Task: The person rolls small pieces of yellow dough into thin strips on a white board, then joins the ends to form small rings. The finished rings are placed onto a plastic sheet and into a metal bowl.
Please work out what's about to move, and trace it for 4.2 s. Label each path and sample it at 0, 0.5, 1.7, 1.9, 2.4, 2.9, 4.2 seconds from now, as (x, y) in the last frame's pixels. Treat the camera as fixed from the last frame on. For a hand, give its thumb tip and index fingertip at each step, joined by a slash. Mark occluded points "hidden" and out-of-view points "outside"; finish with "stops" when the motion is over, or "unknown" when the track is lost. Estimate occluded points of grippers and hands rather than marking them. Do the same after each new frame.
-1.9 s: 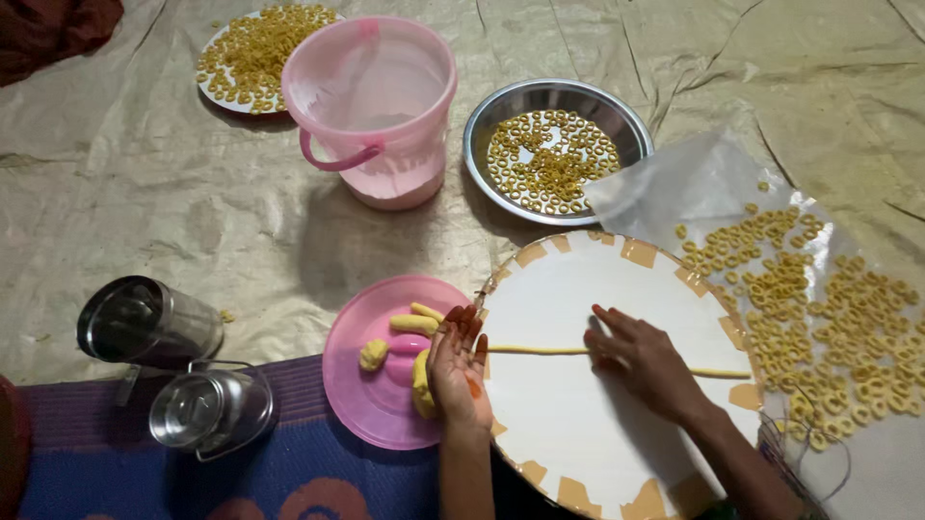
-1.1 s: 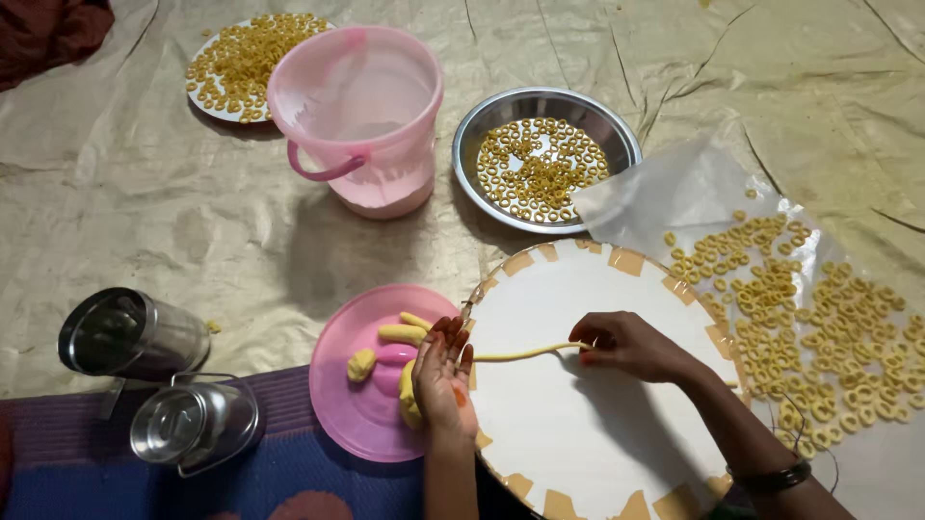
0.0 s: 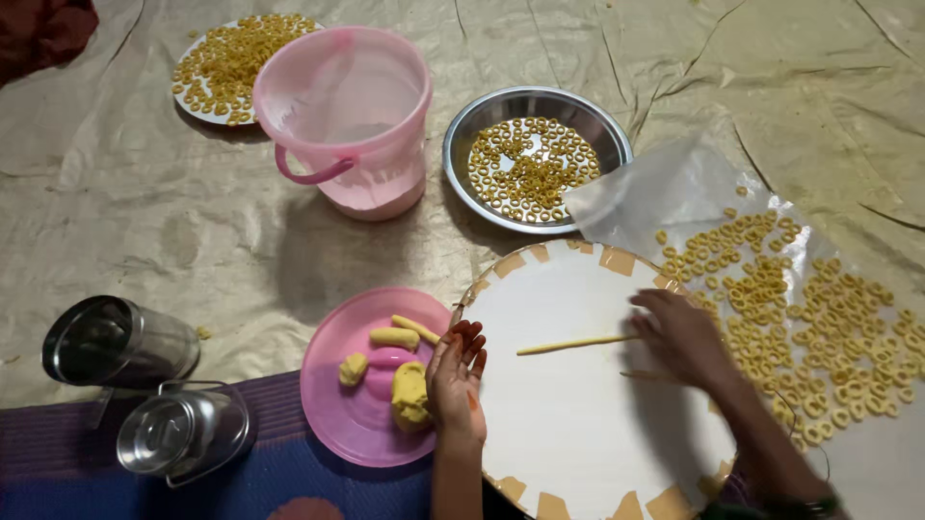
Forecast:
long yellow dough strip: (596, 341) (600, 349) (592, 371) (586, 339) (591, 377) (598, 336) (589, 361)
right hand: (633, 319)/(634, 302) (511, 346)/(517, 298) (504, 372)/(517, 323) (496, 308)/(508, 265) (497, 402)/(498, 350) (515, 316)/(517, 274) (493, 351)/(496, 303)

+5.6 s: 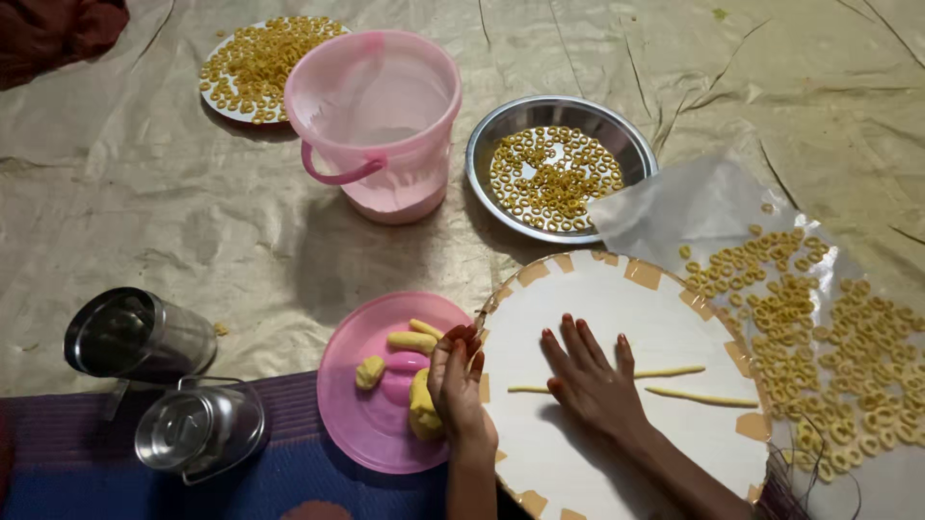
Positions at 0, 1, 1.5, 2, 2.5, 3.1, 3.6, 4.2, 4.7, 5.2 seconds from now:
long yellow dough strip: (614, 378) (601, 376) (586, 341) (595, 336) (603, 362) (601, 354) (590, 353) (621, 350) stops
left hand: (458, 344)/(460, 330) (456, 344)/(459, 329) (454, 346)/(456, 332) (455, 346)/(456, 330) (455, 347)/(457, 331) (451, 347)/(454, 330) (501, 349)/(501, 334) (597, 388)/(593, 373) (598, 391)/(595, 375) (493, 374)/(487, 356)
right hand: (550, 375)/(549, 330) (492, 383)/(488, 334) (583, 316)/(587, 268) (598, 287)/(597, 248) (635, 348)/(630, 304) (640, 344)/(638, 296) (654, 295)/(664, 253) (761, 318)/(752, 300) (676, 343)/(667, 330) (562, 375)/(561, 358)

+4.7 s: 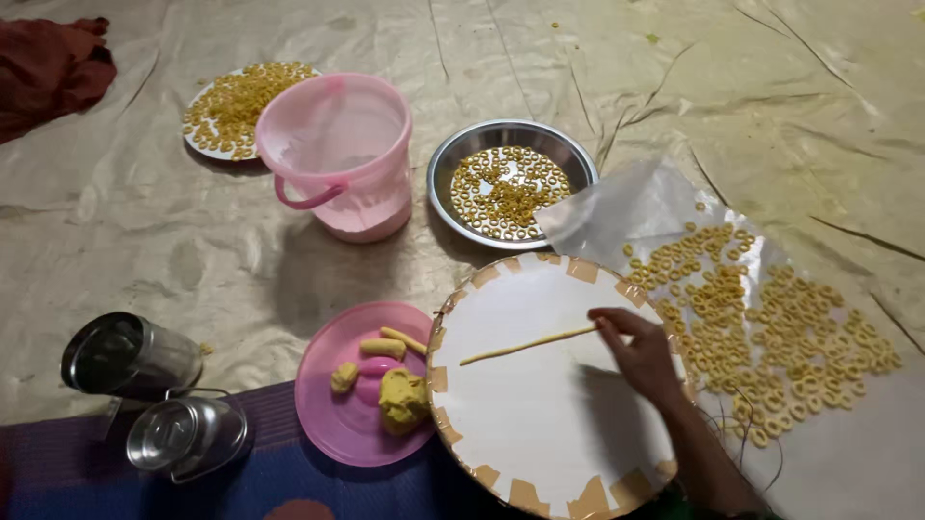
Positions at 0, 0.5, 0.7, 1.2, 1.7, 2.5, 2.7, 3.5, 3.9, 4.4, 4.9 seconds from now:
long yellow dough strip: (549, 339) (545, 334) (545, 334) (549, 326) (564, 323) (582, 320) stops
small yellow dough ring: hidden hidden hidden hidden hidden hidden (530, 341) (538, 352) (515, 333) (504, 336) (498, 331)
left hand: (526, 367)/(526, 355) (430, 357)/(426, 342) (428, 347)/(426, 334) (475, 352)/(475, 340) (505, 353)/(508, 352) (534, 348)/(544, 346) (530, 346)/(538, 340) (532, 360)/(533, 348) (517, 344)/(521, 338) (510, 348)/(509, 342) (492, 339)/(498, 345)
right hand: (599, 322)/(593, 312) (502, 359)/(500, 344) (483, 358)/(479, 344) (495, 347)/(494, 338) (524, 344)/(512, 325) (548, 360)/(538, 350) (539, 365)/(530, 355) (543, 369)/(542, 367) (557, 353)/(549, 350) (550, 359)/(542, 358) (550, 358)/(542, 357)

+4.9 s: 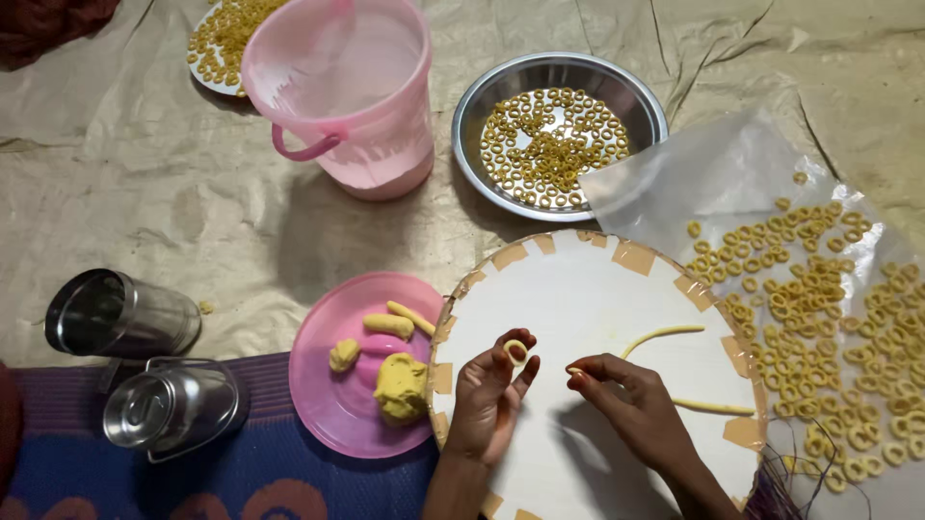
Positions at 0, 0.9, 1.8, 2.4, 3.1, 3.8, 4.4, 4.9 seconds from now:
long yellow dough strip: (633, 345) (631, 346) (629, 348) (632, 346) (641, 340) (623, 357) (652, 346) (643, 353)
small yellow dough ring: (515, 351) (516, 351) (495, 350) stops
left hand: (506, 358)/(515, 364) (529, 371)/(521, 359) (498, 362)/(492, 353) (489, 351)/(490, 342) (554, 373)/(559, 361) (566, 394)/(578, 382) (558, 382)/(569, 381) (562, 371)/(571, 357)
right hand: (581, 380)/(572, 374) (579, 382)/(569, 374) (579, 381)/(570, 373) (579, 380)/(568, 369) (578, 382)/(575, 357) (597, 368)/(591, 348) (586, 377)/(583, 354) (578, 390)/(579, 379)

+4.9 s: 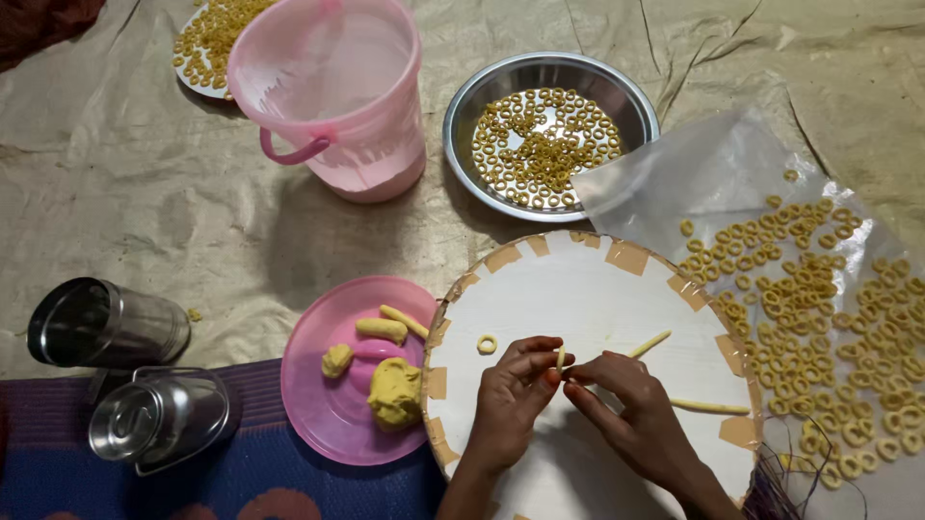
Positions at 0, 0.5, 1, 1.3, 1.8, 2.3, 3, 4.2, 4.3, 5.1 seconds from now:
long yellow dough strip: (637, 352) (598, 370) (605, 365) (605, 365) (605, 365) (605, 365) (605, 365) (603, 373) (589, 373) (589, 375)
small yellow dough ring: (559, 361) (557, 372) (559, 368) (568, 369) (562, 370) (537, 356) (451, 328) (461, 347) stops
left hand: (557, 372)/(566, 358) (550, 380)/(560, 371) (551, 373)/(559, 369) (557, 379)/(566, 369) (559, 384)/(564, 376) (519, 360)/(539, 343) (462, 334)/(452, 328) (544, 367)/(547, 346) (556, 375)/(561, 361) (546, 367)/(557, 370)
right hand: (573, 391)/(574, 379) (584, 385)/(568, 347) (573, 386)/(570, 361) (575, 388)/(574, 352) (574, 386)/(571, 360) (582, 378)/(574, 360) (593, 371)/(582, 362) (594, 380)/(588, 366) (599, 381)/(593, 371) (575, 385)/(572, 374)

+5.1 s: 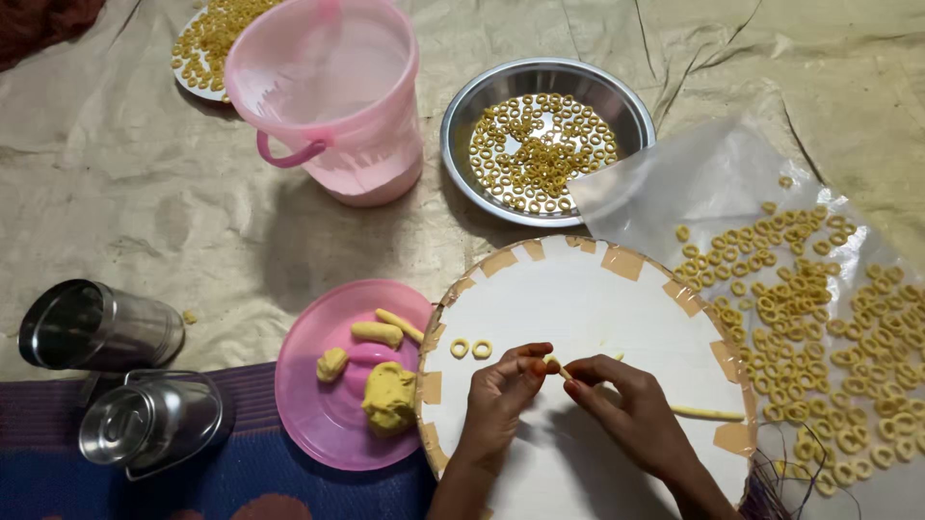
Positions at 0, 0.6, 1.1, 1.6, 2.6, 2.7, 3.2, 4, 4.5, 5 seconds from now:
long yellow dough strip: (585, 377) (601, 391) (606, 398) (620, 388) (616, 395) (615, 396) (619, 395) (613, 392) (612, 393) (588, 384)
small yellow dough ring: (552, 364) (561, 375) (557, 383) (532, 354) (523, 352) (521, 349) (446, 316) (468, 324) stops
left hand: (542, 368)/(554, 371) (552, 387)/(558, 369) (542, 388)/(544, 383) (531, 361)/(540, 360) (533, 371)/(531, 357) (522, 364)/(526, 345) (453, 329)/(452, 320) (466, 336)/(470, 327) (501, 348)/(505, 329) (559, 377)/(557, 366)
right hand: (571, 387)/(569, 375) (573, 398)/(560, 396) (569, 399)/(566, 394) (581, 385)/(578, 378) (575, 385)/(571, 380) (574, 386)/(570, 380) (577, 383)/(574, 374) (572, 386)/(571, 376) (574, 384)/(567, 368) (570, 394)/(572, 359)

